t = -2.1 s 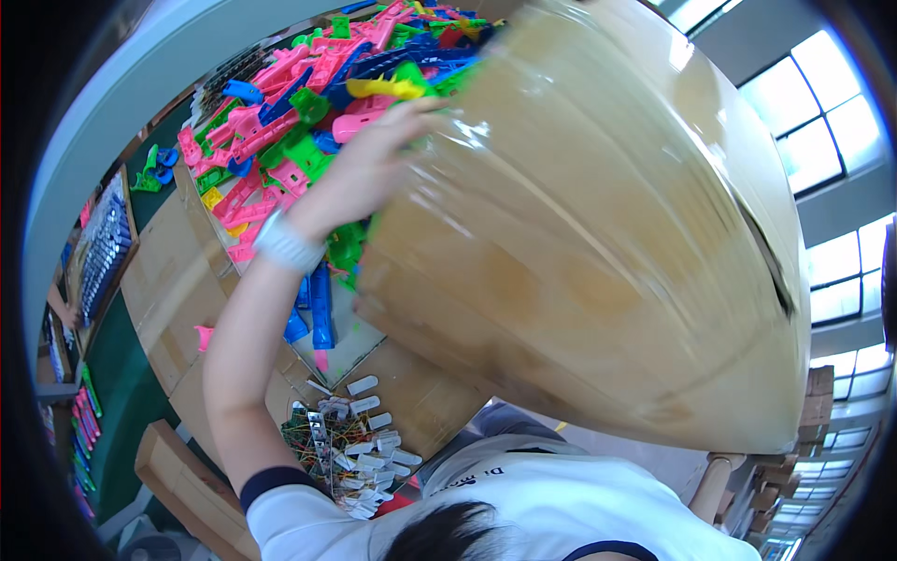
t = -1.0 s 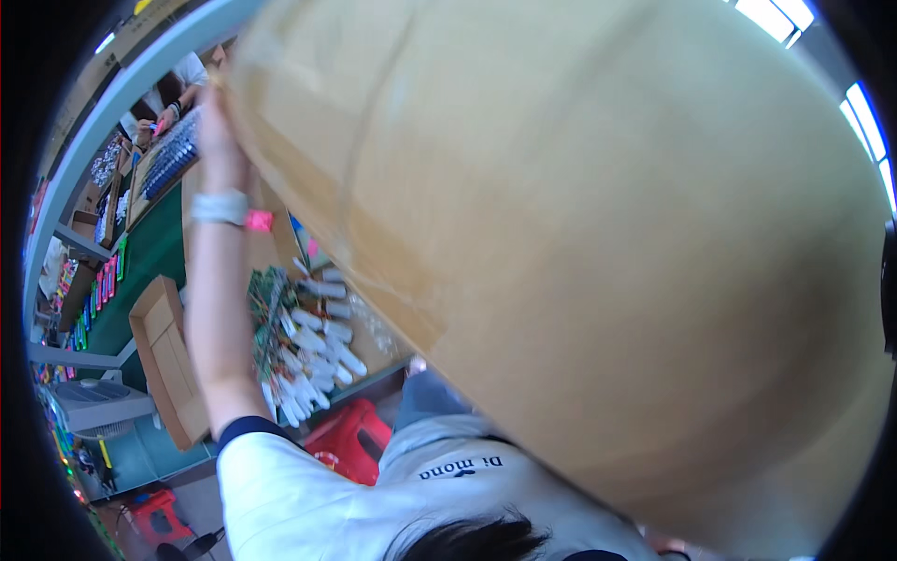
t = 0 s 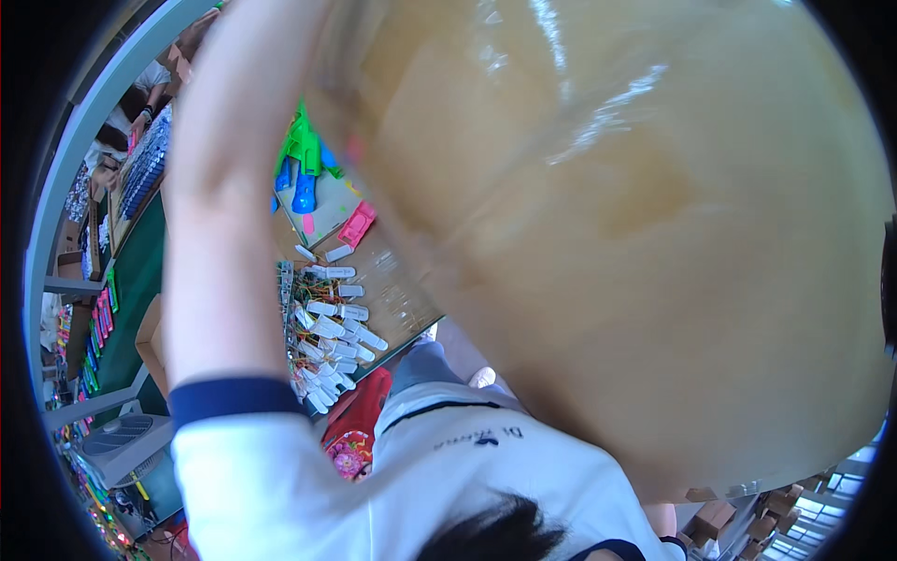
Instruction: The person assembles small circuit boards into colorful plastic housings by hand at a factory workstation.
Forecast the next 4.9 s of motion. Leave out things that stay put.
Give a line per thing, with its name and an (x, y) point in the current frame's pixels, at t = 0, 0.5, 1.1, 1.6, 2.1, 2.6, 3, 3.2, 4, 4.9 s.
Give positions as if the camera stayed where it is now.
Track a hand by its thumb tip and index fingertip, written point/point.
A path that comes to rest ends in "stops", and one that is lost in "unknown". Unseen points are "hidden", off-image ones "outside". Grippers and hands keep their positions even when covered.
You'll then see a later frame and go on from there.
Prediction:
large cardboard box of plastic housings: (603, 238) (610, 225) (625, 254) (615, 282) (597, 302) (595, 279) (587, 285) (598, 294) (573, 317) (611, 316)
green plastic housing: hidden hidden hidden hidden hidden (617, 226) (617, 226) (617, 226) (578, 214) (588, 266)
right hand: (734, 392)/(713, 377) (725, 393)/(704, 378) (679, 417)/(660, 402) (678, 326)/(656, 309) (636, 398)/(616, 383) (626, 418)/(606, 400) (610, 394)/(590, 372) (600, 407)/(587, 395) (631, 408)/(631, 404) (669, 352)/(680, 350)

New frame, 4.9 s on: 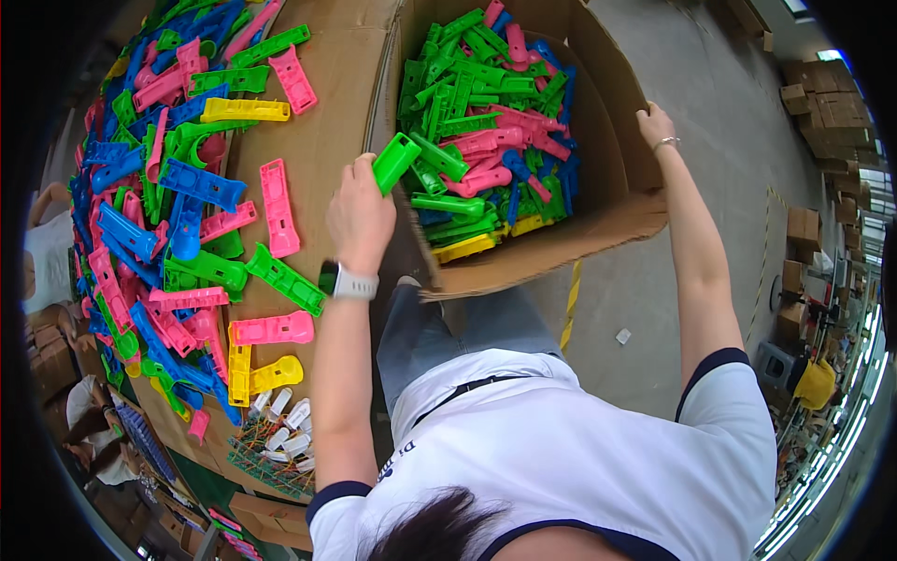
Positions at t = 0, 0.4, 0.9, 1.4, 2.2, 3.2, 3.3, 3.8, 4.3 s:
large cardboard box of plastic housings: (521, 147) (493, 118) stops
green plastic housing: (391, 165) (462, 166) hidden hidden hidden hidden hidden hidden hidden
bunch of green plastic housings: hidden hidden (465, 133) (466, 137) outside (129, 283) (182, 271) stops
left hand: (379, 183)/(372, 165) (468, 175)/(458, 175) (438, 128)/(397, 117) (451, 135)/(427, 135) (420, 1)/outside (156, 409)/(146, 403) (217, 462)/(211, 457) (323, 489)/(308, 500) (311, 493)/(304, 491)
right hand: (633, 116)/(643, 104) (557, 161)/(565, 153) (525, 155)/(531, 164) (498, 138)/(508, 149) outside (146, 328)/(117, 326) (230, 367)/(205, 375) (278, 393)/(256, 403) (264, 464)/(256, 457)

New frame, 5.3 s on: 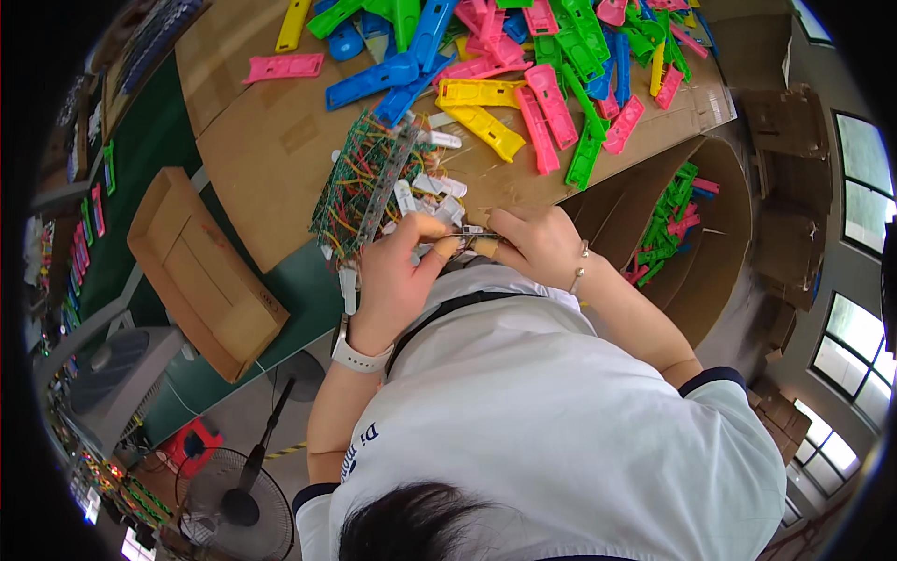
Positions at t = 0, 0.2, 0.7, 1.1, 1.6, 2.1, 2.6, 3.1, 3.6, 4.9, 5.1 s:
pink plastic housing: (537, 129) (537, 129) (536, 134) (510, 122) (469, 97) (404, 121) (398, 119) (405, 113) (407, 124) (390, 107) (359, 123)
strip of wired green circuit boards: (465, 236) (520, 195) (584, 182) (578, 153) (503, 131) (453, 161) (444, 162) (446, 164) (453, 170) (451, 139) (470, 119)
small circuit board with wired white tab: hidden hidden hidden hidden hidden hidden hidden hidden hidden (397, 152) (369, 145)
left hand: (454, 251)/(440, 228) (474, 170)/(480, 155) (537, 143)/(510, 142) (498, 122)/(483, 123) (462, 134)/(460, 98) (418, 178)/(404, 124) (407, 183)/(392, 125) (407, 184)/(391, 127) (419, 182)/(400, 136) (402, 144)/(383, 125) (358, 136)/(362, 117)
right hand: (486, 258)/(480, 228) (529, 207)/(525, 183) (583, 194)/(569, 179) (573, 163)/(558, 155) (501, 151)/(507, 129) (456, 176)/(467, 149) (444, 178)/(461, 153) (442, 186)/(462, 162) (457, 170)/(459, 155) (446, 144)/(450, 130) (447, 121)/(448, 94)

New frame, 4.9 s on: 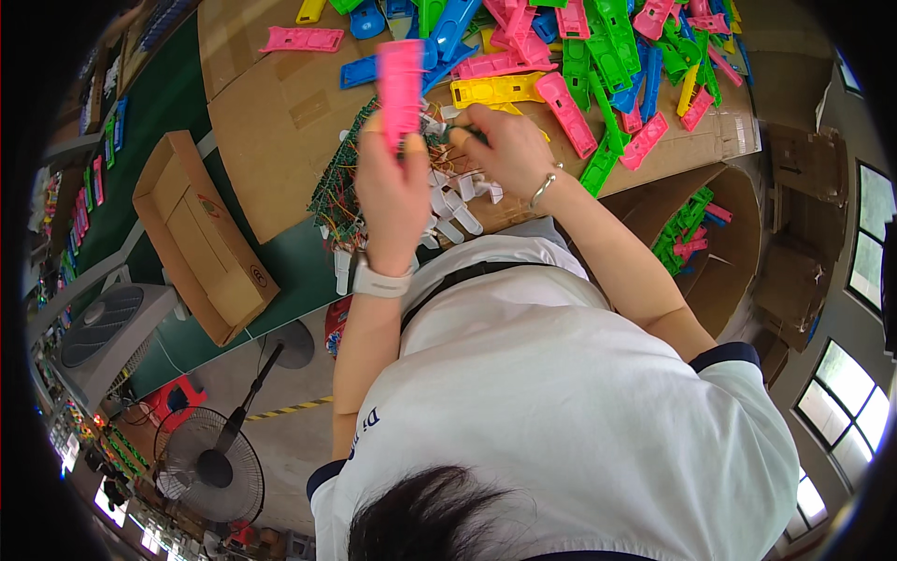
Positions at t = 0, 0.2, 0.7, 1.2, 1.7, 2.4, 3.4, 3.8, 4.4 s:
pink plastic housing: (401, 98) (364, 113) (313, 115) (322, 148) (333, 143) (385, 166) (426, 175) (413, 141) (347, 124)
strip of wired green circuit boards: (462, 136) (486, 118) (516, 114) stops
small circuit board with wired white tab: (405, 143) (374, 133) (324, 128) (319, 166) (336, 189) (392, 212) (431, 211) (418, 191) (359, 178)
left hand: (411, 136)/(394, 113) (365, 124)/(373, 103) (328, 121)/(337, 100) (330, 146)/(349, 120) (352, 149)/(365, 119) (412, 194)/(408, 150) (446, 200)/(451, 170) (435, 201)/(438, 157) (397, 184)/(412, 150)
right hand: (457, 139)/(464, 125) (462, 116)/(467, 87) (416, 227)/(401, 182) (451, 155)/(443, 130) (376, 159)/(360, 130) (409, 81)/(402, 76) (428, 87)/(408, 73) (428, 75)/(401, 90) (424, 60)/(391, 79)

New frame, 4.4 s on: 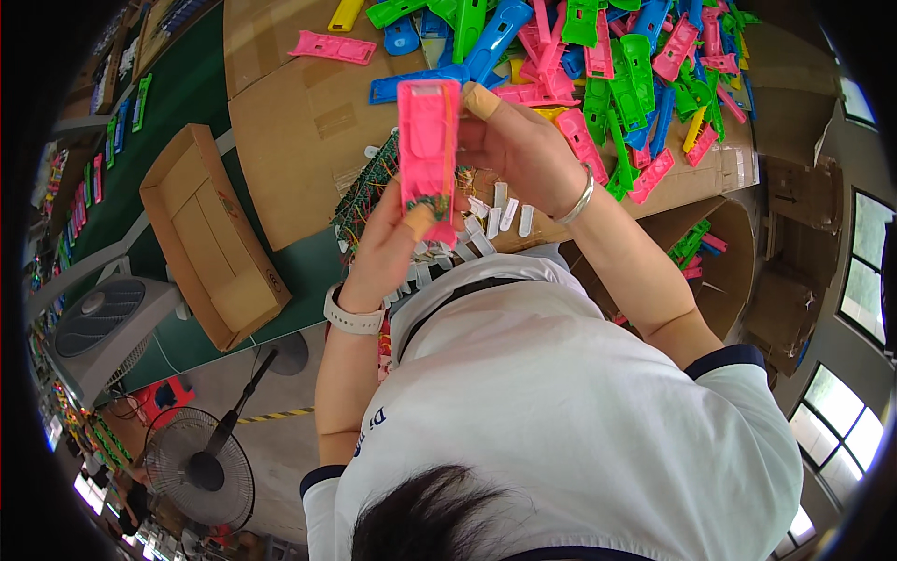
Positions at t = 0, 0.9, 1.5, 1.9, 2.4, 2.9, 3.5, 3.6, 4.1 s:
pink plastic housing: (429, 157) (350, 133) (273, 65) (268, 73) outside stops
pink plastic housing: (334, 48) (334, 48) (327, 50) (355, 45) (438, 147) (467, 144) (469, 135) (415, 131) (439, 128)
strip of wired green circuit boards: (537, 146) (537, 146) (537, 146) (537, 146) (537, 146) (521, 168) (514, 171) (514, 174) (487, 183)
small circuit board with wired white tab: (428, 208) (359, 164) (272, 67) (265, 80) outside outside outside hidden hidden
left hand: (430, 207)/(444, 175) (352, 168)/(365, 146) (261, 73)/(258, 73) (260, 73)/(259, 67) (439, 172)/(439, 139) (485, 190)/(471, 146) (474, 174)/(442, 137) (415, 150)/(426, 126) (423, 172)/(427, 117)
right hand: (473, 93)/(434, 105) (415, 227)/(418, 215) (352, 75)/(348, 48) (413, 58)/(403, 21) (511, 134)/(509, 95) (535, 176)/(539, 154) (528, 187)/(534, 162) (537, 187)/(544, 162) (491, 194)/(502, 168)

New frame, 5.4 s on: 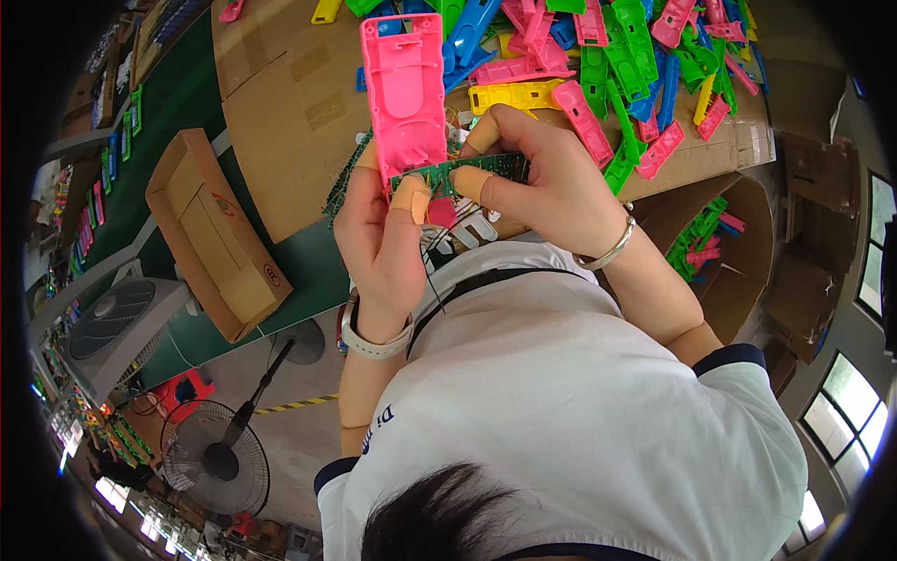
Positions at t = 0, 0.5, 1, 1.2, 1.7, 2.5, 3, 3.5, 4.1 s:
pink plastic housing: (409, 118) (409, 117) (401, 119) (404, 119) (409, 122) (370, 123) (328, 109) (400, 123) (421, 126)
strip of wired green circuit boards: (460, 174) (462, 170) (462, 173) (465, 171) (477, 173) (502, 129) (509, 125) (509, 125) hidden
small circuit board with wired white tab: hidden hidden hidden hidden (420, 191) (384, 142) (348, 110) (415, 151) (435, 170)
left hand: (407, 178)/(401, 127) (410, 178)/(404, 126) (413, 184)/(401, 132) (413, 179)/(407, 127) (420, 185)/(411, 131) (365, 137)/(383, 109) (340, 107)/(337, 87) (412, 154)/(414, 121) (432, 181)/(408, 140)
right hand: (465, 183)/(475, 166) (471, 183)/(483, 165) (479, 182)/(487, 159) (479, 181)/(486, 158) (461, 181)/(483, 170) (490, 133)/(498, 119) (432, 223)/(428, 196) (477, 37)/(483, 18) (457, 98)/(453, 80)

